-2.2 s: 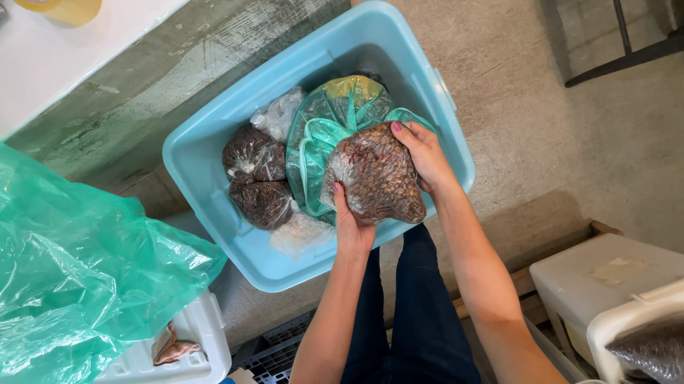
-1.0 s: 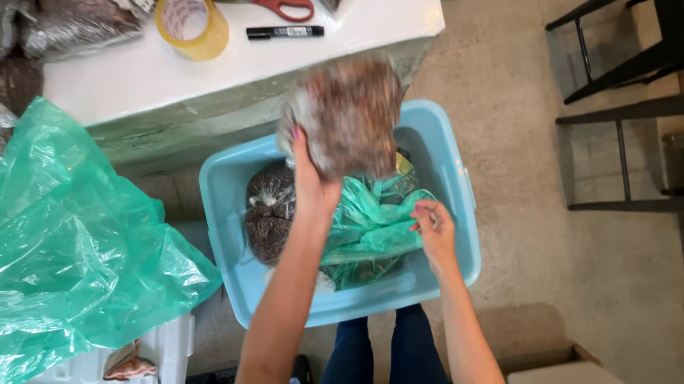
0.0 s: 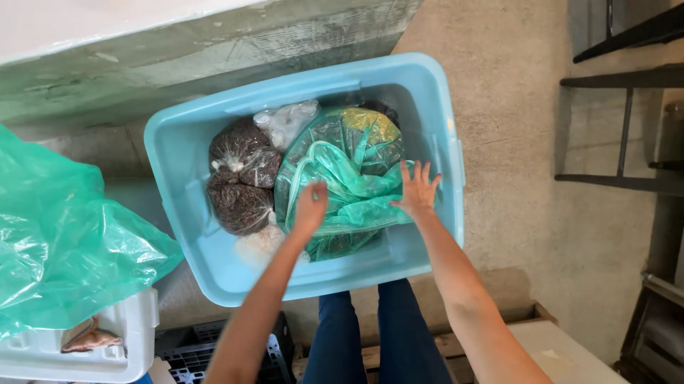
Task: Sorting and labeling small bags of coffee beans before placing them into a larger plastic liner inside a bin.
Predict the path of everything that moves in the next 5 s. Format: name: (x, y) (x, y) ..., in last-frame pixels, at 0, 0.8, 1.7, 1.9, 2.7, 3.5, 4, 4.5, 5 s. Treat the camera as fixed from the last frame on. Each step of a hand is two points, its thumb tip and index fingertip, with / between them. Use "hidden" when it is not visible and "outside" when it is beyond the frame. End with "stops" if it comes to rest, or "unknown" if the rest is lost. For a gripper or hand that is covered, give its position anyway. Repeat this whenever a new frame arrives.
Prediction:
large green bag of beans with yellow tape labels: (344, 181) (329, 201) (331, 202) (329, 205) (315, 225) (314, 224) (313, 220) (295, 232) (291, 233)
left hand: (326, 184)/(324, 187) (308, 251)/(294, 247) (274, 240)/(278, 239) (260, 229)/(263, 229) (312, 272)/(296, 253) (383, 286)/(375, 257) (420, 294)/(430, 280) (446, 273)/(430, 238) (439, 219)/(415, 188)
right hand: (390, 205)/(401, 162) (343, 287)/(345, 272) (286, 269)/(277, 236) (274, 266)/(266, 232) (361, 181)/(366, 182) (412, 223)/(413, 232) (420, 229)/(421, 235) (429, 241)/(432, 244) (443, 240)/(451, 241)

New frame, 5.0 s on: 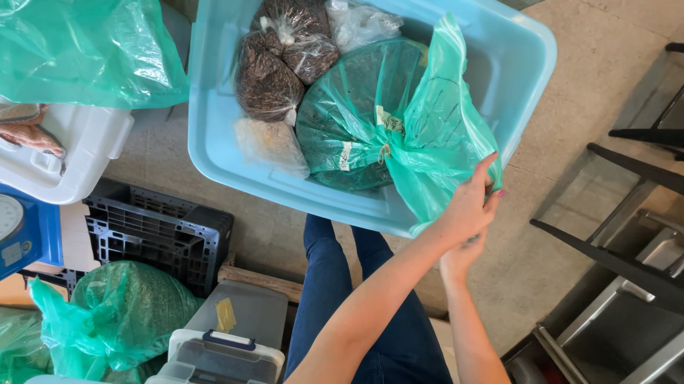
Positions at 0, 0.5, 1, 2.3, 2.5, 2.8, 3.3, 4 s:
left hand: (497, 195)/(496, 155) (416, 165)/(405, 142) (407, 188)/(411, 185) (390, 204)/(395, 203) stops
right hand: (460, 219)/(466, 224) (411, 261)/(412, 256) (379, 265)/(383, 266) (403, 169)/(417, 164) stops

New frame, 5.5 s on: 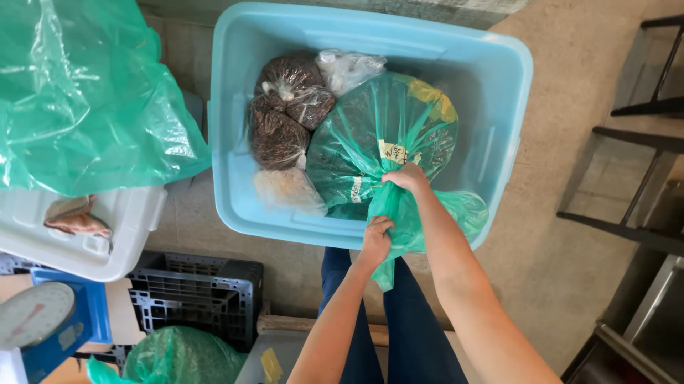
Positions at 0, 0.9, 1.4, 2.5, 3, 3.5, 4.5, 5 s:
large green bag of beans with yellow tape labels: (387, 153) (386, 149) (387, 151) (415, 169) (404, 159) (397, 149) (384, 146) (381, 147)
left hand: (383, 230)/(395, 230) (334, 224)/(342, 232) (315, 202)/(326, 202) (385, 110)/(404, 108) (378, 207)/(402, 202) (380, 305)/(395, 307) (377, 162)/(393, 172) (408, 165)/(413, 175)
right hand: (375, 180)/(402, 173) (378, 184)/(381, 196) (403, 186)/(402, 185) (404, 240)/(392, 259) (434, 257)/(417, 256) (396, 172)/(417, 186) (381, 201)/(400, 199) (396, 201)/(406, 197)

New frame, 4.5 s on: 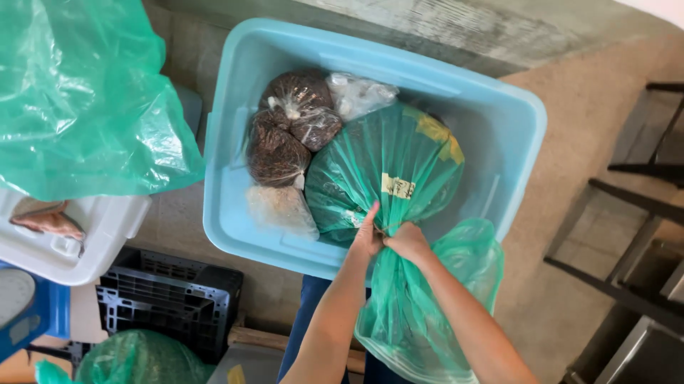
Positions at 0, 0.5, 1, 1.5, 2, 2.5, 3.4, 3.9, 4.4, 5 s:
large green bag of beans with yellow tape labels: (387, 181) (385, 183) (379, 187) (385, 190) (388, 187) (394, 187) (388, 192) (390, 183) (389, 182) (389, 195)
left hand: (378, 197)/(392, 207) (409, 206)/(412, 214) (416, 231)/(417, 237) (407, 222)/(410, 238) (394, 214)/(398, 234) (396, 214)/(373, 207) (363, 205)/(363, 212) (382, 216)/(390, 234) (411, 229)/(415, 235) (412, 229)/(410, 235)
right hand: (377, 239)/(397, 238) (393, 243)/(403, 238) (395, 259)/(405, 258) (397, 262)/(401, 258) (390, 264)/(400, 259) (406, 223)/(421, 232) (413, 214)/(410, 225) (378, 259)/(381, 250) (404, 264)/(413, 251) (406, 263)/(407, 262)

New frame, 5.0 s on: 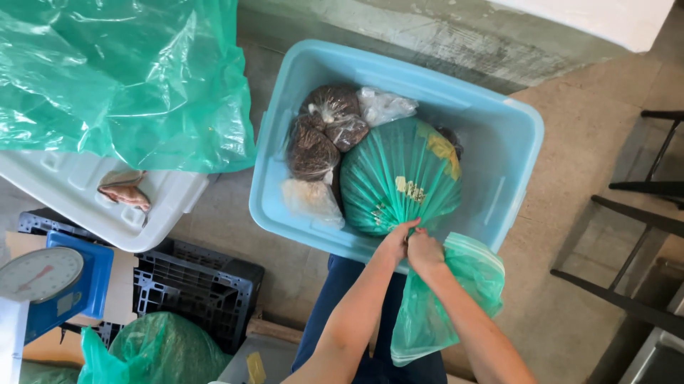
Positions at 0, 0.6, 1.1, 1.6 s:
large green bag of beans with yellow tape labels: (402, 186) (405, 182) (421, 191) (418, 204)
left hand: (422, 215)/(420, 221) (418, 211)/(422, 222) (411, 215)/(399, 224) (409, 237)/(399, 242)
right hand: (415, 243)/(416, 244) (402, 259)/(410, 256) (399, 256)/(406, 258) (414, 296)/(413, 279)

